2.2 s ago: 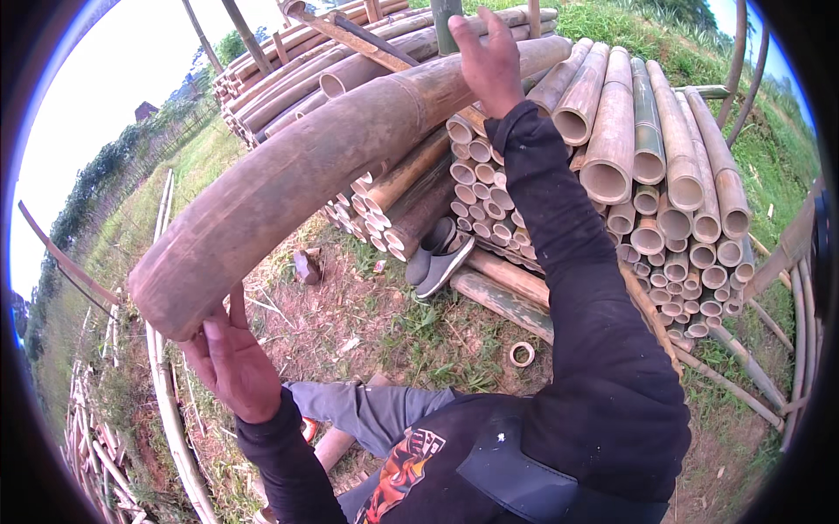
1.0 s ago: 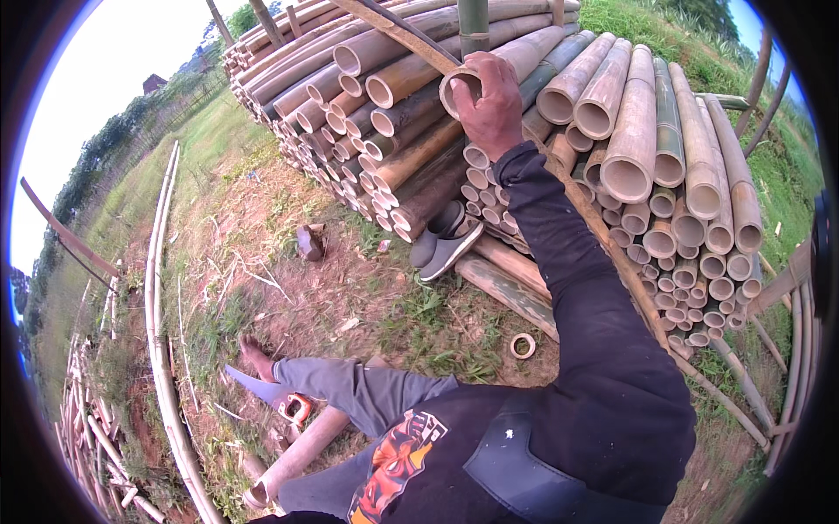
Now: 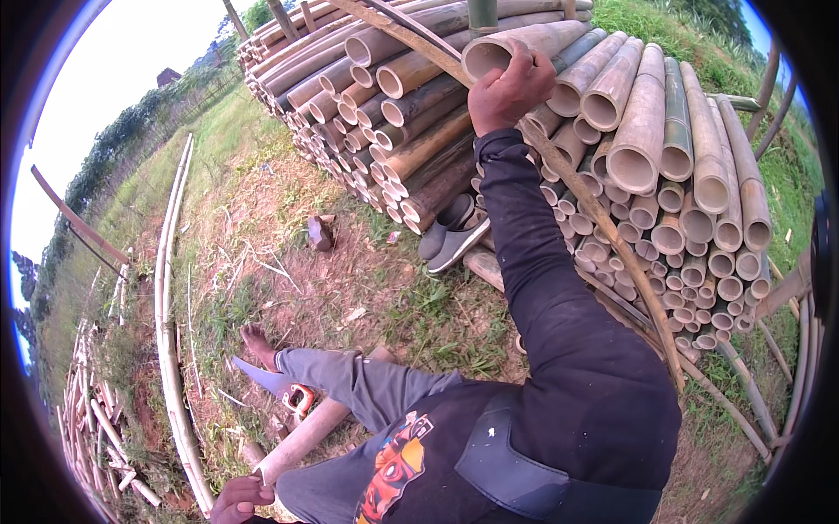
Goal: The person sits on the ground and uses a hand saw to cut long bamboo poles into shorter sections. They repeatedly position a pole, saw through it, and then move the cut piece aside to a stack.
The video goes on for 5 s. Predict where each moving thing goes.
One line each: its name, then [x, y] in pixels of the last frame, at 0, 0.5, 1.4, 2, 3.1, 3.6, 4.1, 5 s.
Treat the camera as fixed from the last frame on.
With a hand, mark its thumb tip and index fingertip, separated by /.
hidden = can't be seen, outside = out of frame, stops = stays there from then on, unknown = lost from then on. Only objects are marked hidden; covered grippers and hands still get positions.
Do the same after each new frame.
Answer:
long bamboo pole: [169, 341] [169, 341] [169, 341] [169, 341] [169, 341] [169, 341] [169, 341] [171, 446]
left hand: outside/[241, 508] outside/[236, 470] [264, 505]/[240, 454] [280, 459]/[263, 416] outside [300, 523]/outside [298, 516]/outside [320, 522]/outside
right hand: [496, 72]/[504, 44] [484, 109]/[452, 70] [477, 81]/[532, 74] [509, 64]/[520, 51] [301, 391]/[290, 387] [219, 476]/[224, 472] [221, 509]/[233, 503] [191, 497]/[203, 499]

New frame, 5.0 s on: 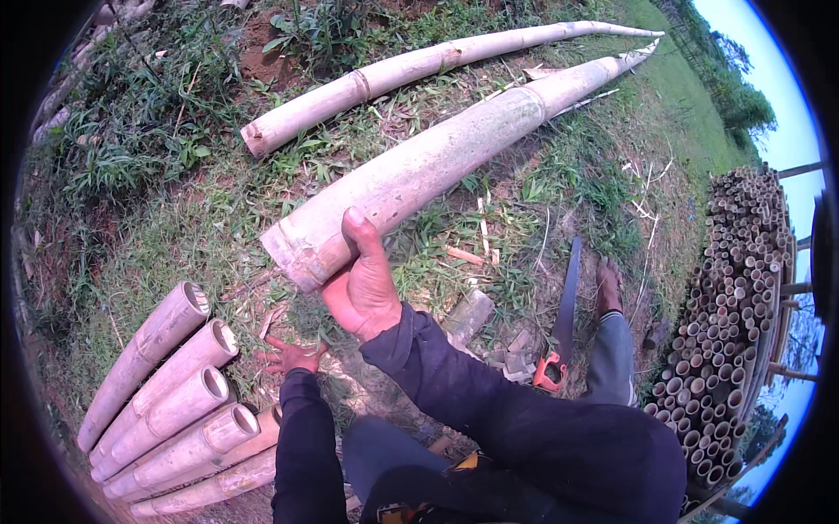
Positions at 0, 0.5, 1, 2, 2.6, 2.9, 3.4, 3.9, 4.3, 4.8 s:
long bamboo pole: [485, 131] [583, 289] [574, 357] [538, 374] [470, 432] [534, 373] [517, 396] [518, 388] [477, 417] [515, 367]
orange-handled hand saw: [562, 330] [562, 330] [562, 330] [559, 333] [555, 330] [557, 324] [611, 389] [497, 474] [573, 429] [495, 459]
left hand: [323, 345]/[261, 337] [314, 325]/[259, 310] [430, 484]/[401, 436] [396, 441]/[370, 423] [376, 457]/[357, 426] [371, 452]/[345, 420] [310, 450]/[289, 433] [301, 439]/[288, 408] [293, 446]/[300, 424] [330, 413]/[330, 398]
right hand: [354, 208]/[333, 199] [548, 385]/[495, 362] [522, 431]/[472, 410] [538, 377]/[544, 366] [533, 375]/[544, 358] [538, 369]/[545, 353] [593, 436]/[604, 425] [539, 493]/[533, 481] [593, 458]/[589, 443] [515, 482]/[521, 456]

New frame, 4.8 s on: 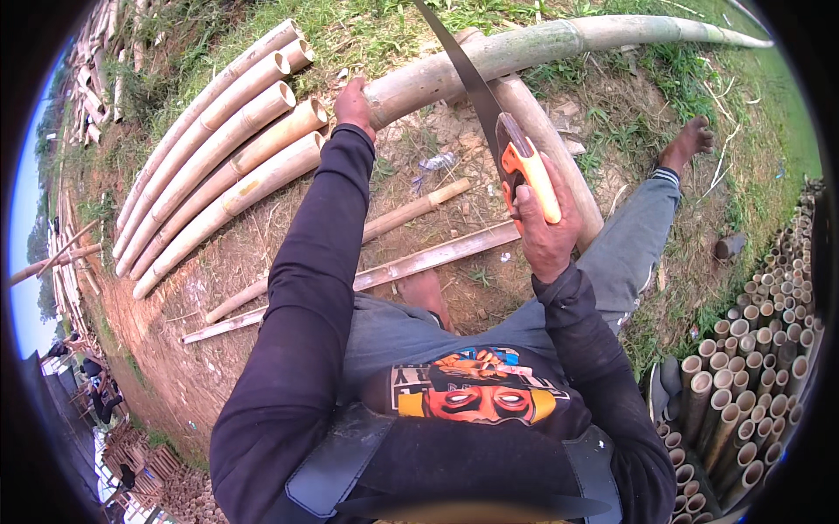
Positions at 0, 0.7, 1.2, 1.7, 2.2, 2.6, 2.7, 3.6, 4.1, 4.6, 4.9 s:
long bamboo pole: [531, 46] [553, 41] [535, 45] [541, 44] [549, 43] [545, 43] [536, 45] [557, 41] [547, 40] stops
orange-handled hand saw: [496, 124] [478, 138] [467, 124] [494, 161] [450, 93] [470, 127] [498, 180] [437, 71] [428, 61] [440, 77] [497, 173]
left hand: [358, 74]/[366, 80] [422, 67]/[402, 65] [424, 70]/[403, 66] [425, 70]/[403, 66] [399, 123]/[370, 74] [396, 124]/[368, 85] stops
right hand: [520, 191]/[535, 158] [505, 205]/[522, 172] [490, 177]/[505, 146] [520, 211]/[530, 178] [475, 154]/[491, 120] [500, 189]/[517, 155] [527, 261]/[546, 225] [454, 118]/[465, 94] [452, 97]/[462, 77] [463, 118]/[473, 98] [526, 260]/[542, 225]

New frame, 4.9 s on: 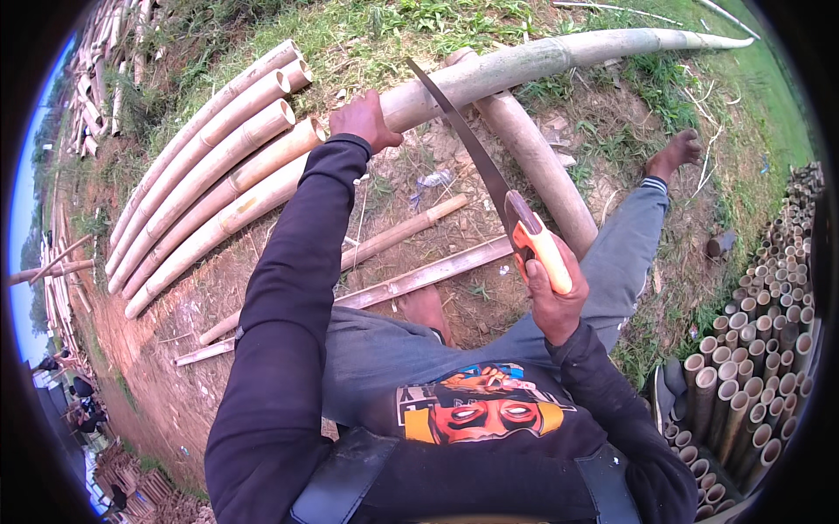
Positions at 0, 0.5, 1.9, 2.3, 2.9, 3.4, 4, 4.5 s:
orange-handled hand saw: [496, 183] [436, 88] [419, 64] [471, 135] [479, 148] [510, 198] [502, 190] [505, 197]
right hand: [529, 263]/[542, 229] [467, 146]/[473, 120] [446, 76]/[459, 80] [509, 185]/[514, 172] [518, 205]/[522, 189] [547, 278]/[552, 258] [539, 262]/[542, 242] [543, 281]/[550, 257]

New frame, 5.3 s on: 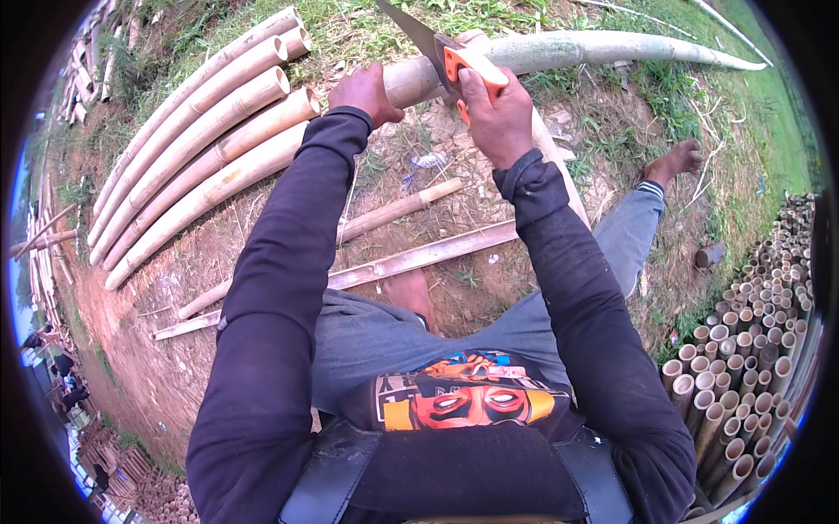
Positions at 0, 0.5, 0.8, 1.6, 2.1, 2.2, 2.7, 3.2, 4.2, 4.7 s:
orange-handled hand saw: [438, 54] [480, 132] [471, 108] [507, 185] [501, 173] [503, 182] [505, 186] [481, 136] [434, 54] [441, 67]
right hand: [462, 73]/[469, 73] [513, 193]/[519, 179] [501, 168]/[508, 157] [537, 264]/[542, 245] [534, 255]/[539, 240] [535, 262]/[539, 244] [532, 267]/[540, 247] [513, 207]/[519, 194] [455, 76]/[466, 76] [471, 113]/[478, 111]

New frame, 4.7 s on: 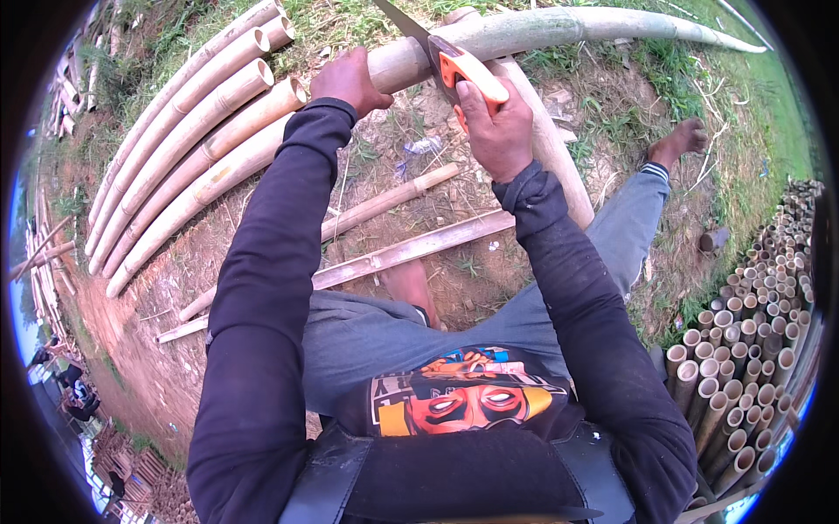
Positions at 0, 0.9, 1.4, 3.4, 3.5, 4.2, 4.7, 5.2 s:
orange-handled hand saw: [430, 48] [437, 59] [479, 102] [429, 52] [425, 46] [433, 51] [429, 47] [431, 55]
left hand: [384, 100]/[358, 56] [399, 100]/[369, 64] stops
right hand: [465, 97]/[473, 94] [474, 109]/[482, 94] [543, 146]/[550, 123] [480, 98]/[484, 96] [466, 80]/[471, 80] [472, 95]/[480, 93] [460, 85]/[471, 82] [474, 108]/[483, 102]

